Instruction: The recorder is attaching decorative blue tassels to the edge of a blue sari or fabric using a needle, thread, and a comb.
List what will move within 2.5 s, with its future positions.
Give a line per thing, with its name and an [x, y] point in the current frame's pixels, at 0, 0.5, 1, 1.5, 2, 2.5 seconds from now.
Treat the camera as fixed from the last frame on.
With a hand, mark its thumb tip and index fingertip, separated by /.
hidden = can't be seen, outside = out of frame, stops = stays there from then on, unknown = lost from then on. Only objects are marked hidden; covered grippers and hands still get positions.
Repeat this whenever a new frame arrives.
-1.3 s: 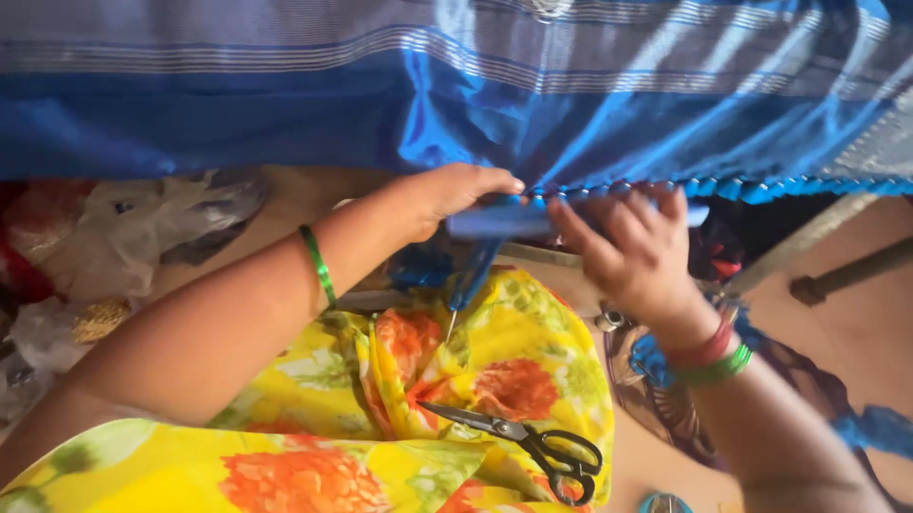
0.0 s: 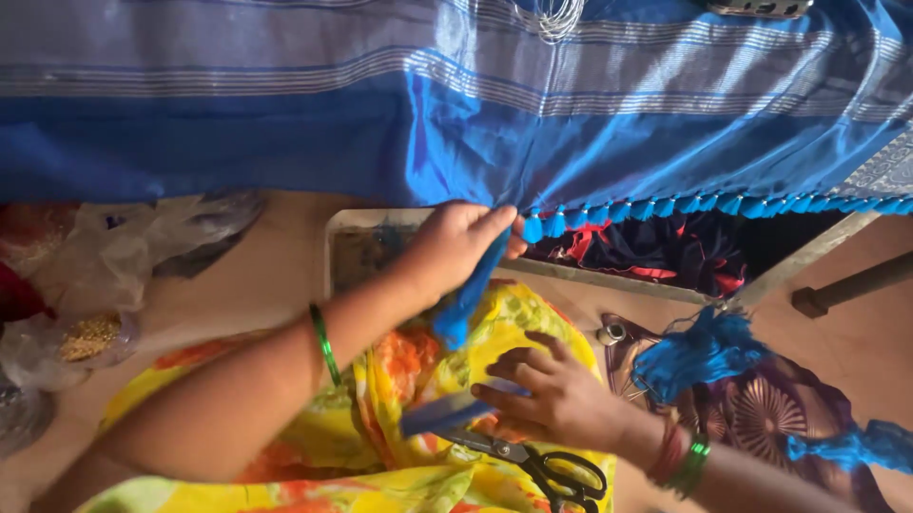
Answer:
blue plastic comb: [468, 406] [451, 380] stops
long blue thread bundle: [472, 289] [473, 264] [478, 248] [459, 255] [475, 260] [482, 240]
left hand: [511, 216]/[523, 237] [487, 235]/[499, 242] [499, 198]/[507, 206] [485, 206]/[477, 194] [491, 210]/[503, 217] [492, 212]/[492, 202]
right hand: [517, 402]/[499, 390] [508, 188]/[494, 210] [502, 222]/[504, 208] [505, 210]/[500, 212] [499, 238]/[491, 236] [512, 218]/[500, 226]

